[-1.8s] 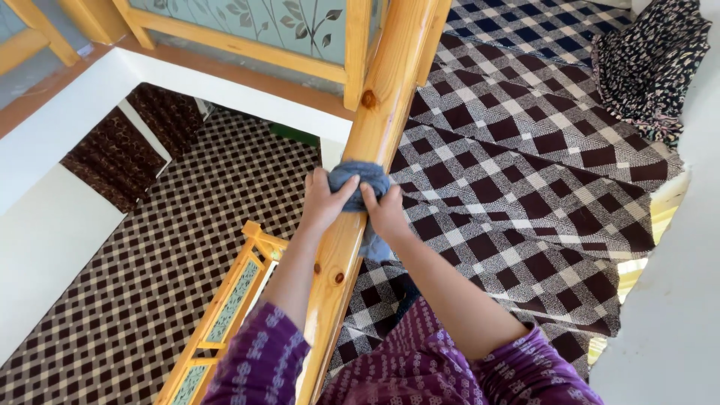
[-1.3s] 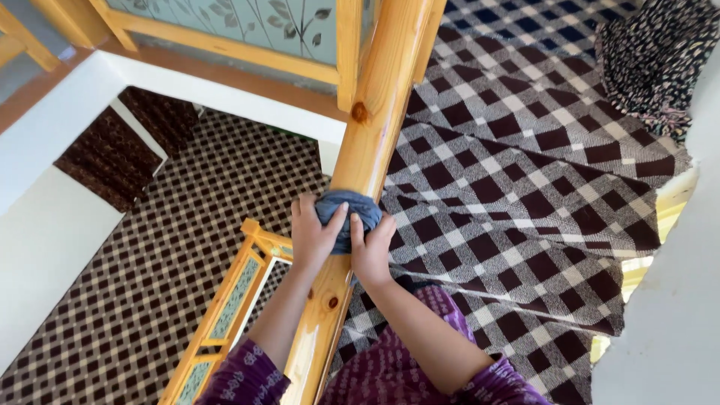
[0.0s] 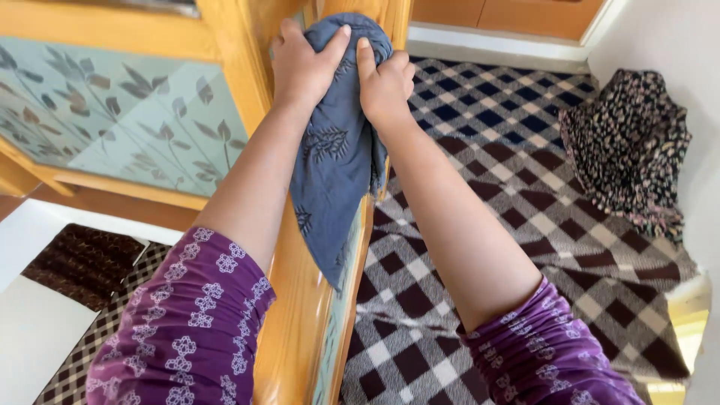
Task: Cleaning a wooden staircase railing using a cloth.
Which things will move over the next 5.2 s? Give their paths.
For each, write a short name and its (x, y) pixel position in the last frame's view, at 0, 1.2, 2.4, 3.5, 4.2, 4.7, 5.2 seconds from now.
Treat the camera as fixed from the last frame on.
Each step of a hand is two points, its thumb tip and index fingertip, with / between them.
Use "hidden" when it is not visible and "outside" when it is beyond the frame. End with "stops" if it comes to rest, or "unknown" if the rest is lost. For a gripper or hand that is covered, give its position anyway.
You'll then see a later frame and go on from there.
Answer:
blue-gray cloth: (340, 113) (361, 2) (337, 143) (294, 365) outside outside outside
left hand: (346, 34)/(299, 30) outside (325, 115)/(300, 114) (278, 355)/(256, 335) outside/(221, 392) outside/(211, 396) outside/(216, 391)
right hand: (362, 45)/(394, 54) outside (345, 124)/(380, 122) (306, 370)/(339, 348) outside outside outside

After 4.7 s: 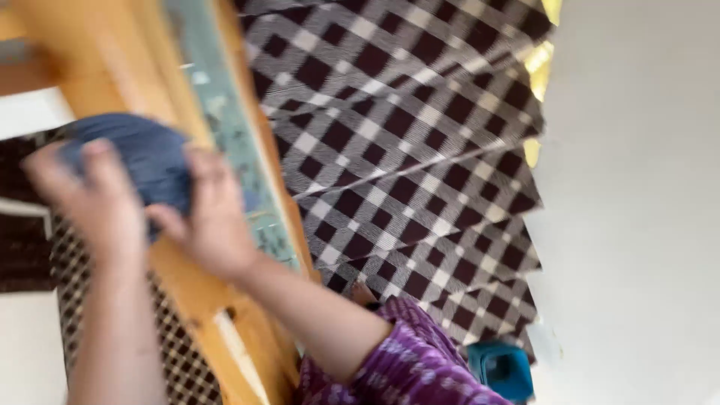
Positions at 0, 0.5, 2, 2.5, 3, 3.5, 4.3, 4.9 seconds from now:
blue-gray cloth: (135, 158) (131, 168) (232, 333) (253, 357) outside outside outside outside
left hand: (97, 152)/(81, 150) (89, 160)/(87, 149) (198, 341)/(195, 329) (227, 375)/(223, 355) outside outside outside outside
right hand: (147, 211)/(196, 148) (144, 215)/(184, 156) (248, 352)/(262, 314) (270, 369)/(284, 338) outside outside outside outside/(306, 388)

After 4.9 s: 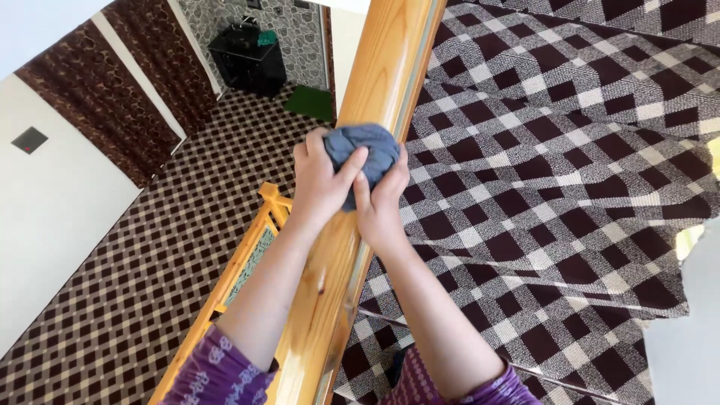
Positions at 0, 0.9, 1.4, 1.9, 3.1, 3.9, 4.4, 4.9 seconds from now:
blue-gray cloth: (362, 152) outside outside outside outside outside outside outside
left hand: (363, 155)/(325, 130) outside outside outside outside outside outside outside
right hand: (360, 177)/(404, 148) outside outside outside outside outside outside outside

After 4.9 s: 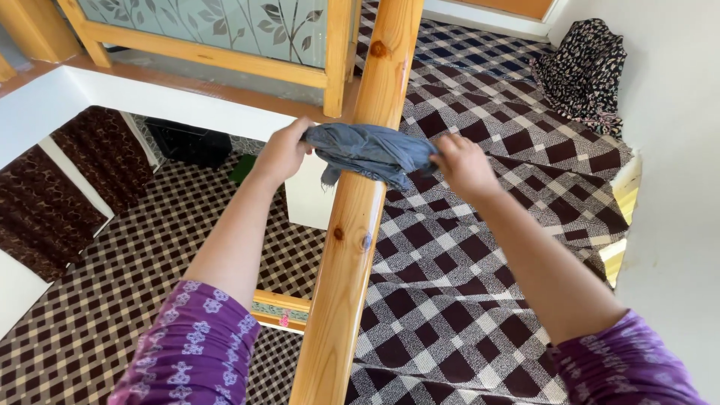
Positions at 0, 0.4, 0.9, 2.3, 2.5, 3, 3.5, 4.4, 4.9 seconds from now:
blue-gray cloth: (369, 152) (369, 153) (366, 152) outside outside outside outside outside outside
left hand: (312, 148)/(314, 134) (328, 159)/(331, 128) (362, 143)/(344, 146) outside outside outside outside outside outside
right hand: (429, 157)/(435, 145) (413, 160)/(398, 157) (369, 163)/(388, 160) outside outside outside outside outside outside

